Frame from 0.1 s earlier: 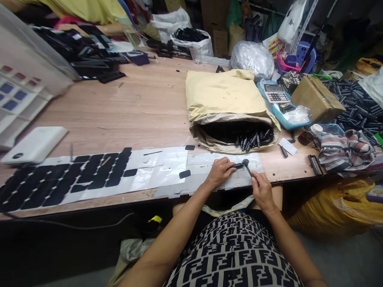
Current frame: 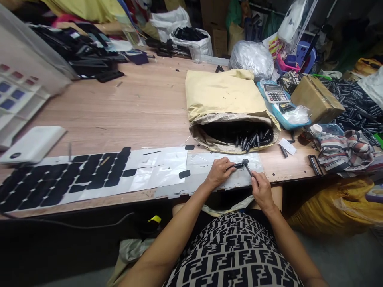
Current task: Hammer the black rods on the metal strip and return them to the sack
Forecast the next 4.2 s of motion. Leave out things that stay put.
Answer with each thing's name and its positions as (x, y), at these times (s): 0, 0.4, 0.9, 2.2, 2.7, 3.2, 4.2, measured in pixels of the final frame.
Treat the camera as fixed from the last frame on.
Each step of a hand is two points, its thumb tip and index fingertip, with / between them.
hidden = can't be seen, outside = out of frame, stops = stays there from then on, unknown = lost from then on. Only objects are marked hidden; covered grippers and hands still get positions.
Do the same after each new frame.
small metal hammer with black handle: (250, 172) (246, 173) (257, 167) (256, 169) (256, 168) (257, 168) (251, 172)
short glossy black rod: hidden hidden hidden hidden (233, 144) (237, 165) (237, 165)
left hand: (234, 167)/(236, 165) (235, 167)/(237, 164) (231, 162)/(232, 168) (235, 157)/(233, 158) (234, 149)/(231, 149) (234, 168)/(234, 165) (238, 168)/(239, 165)
right hand: (254, 177)/(250, 171) (251, 177)/(246, 171) (261, 172)/(259, 166) (260, 173)/(259, 167) (260, 173)/(259, 167) (260, 173)/(259, 167) (257, 178)/(251, 169)

